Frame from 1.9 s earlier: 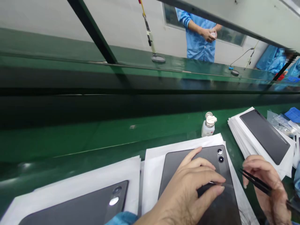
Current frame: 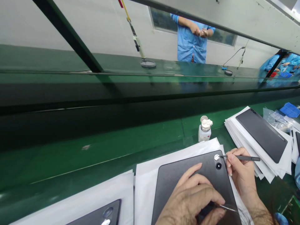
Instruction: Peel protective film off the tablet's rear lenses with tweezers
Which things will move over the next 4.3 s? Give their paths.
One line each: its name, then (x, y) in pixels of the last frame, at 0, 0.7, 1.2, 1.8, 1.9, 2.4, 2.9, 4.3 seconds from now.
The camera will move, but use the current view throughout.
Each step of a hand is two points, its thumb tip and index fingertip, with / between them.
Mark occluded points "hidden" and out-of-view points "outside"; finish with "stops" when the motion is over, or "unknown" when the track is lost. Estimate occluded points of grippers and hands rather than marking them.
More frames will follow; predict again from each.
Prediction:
black tweezers: (241, 157) (241, 157) (241, 157) (275, 195) (275, 200) (274, 212) hidden (244, 166)
clear plastic film sheet: (226, 209) (225, 209) (225, 208) (224, 203) (225, 203) (226, 205) (226, 205) (228, 221)
left hand: (222, 206)/(222, 207) (222, 208)/(222, 209) (217, 206)/(223, 206) (220, 198)/(222, 202) (221, 198)/(222, 202) (223, 199)/(220, 204) (223, 199)/(219, 204) (224, 217)/(222, 217)
right hand: (229, 154)/(234, 160) (227, 155)/(232, 159) (227, 154)/(233, 159) (253, 201)/(259, 204) (253, 205)/(258, 209) (246, 214)/outside unknown

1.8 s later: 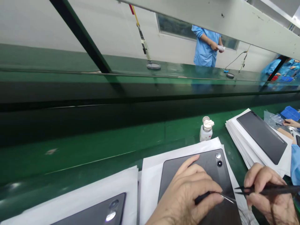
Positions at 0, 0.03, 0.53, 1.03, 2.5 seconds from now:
black tweezers: (271, 190) (271, 195) (269, 204) hidden (244, 165)
clear plastic film sheet: (224, 198) (224, 198) (225, 199) (225, 199) (227, 215)
left hand: (220, 193)/(222, 197) (220, 193)/(221, 197) (223, 193)/(219, 199) (223, 193)/(219, 199) (223, 212)/(221, 212)
right hand: (250, 196)/(257, 198) (250, 199)/(255, 202) (243, 207)/(245, 214) unknown

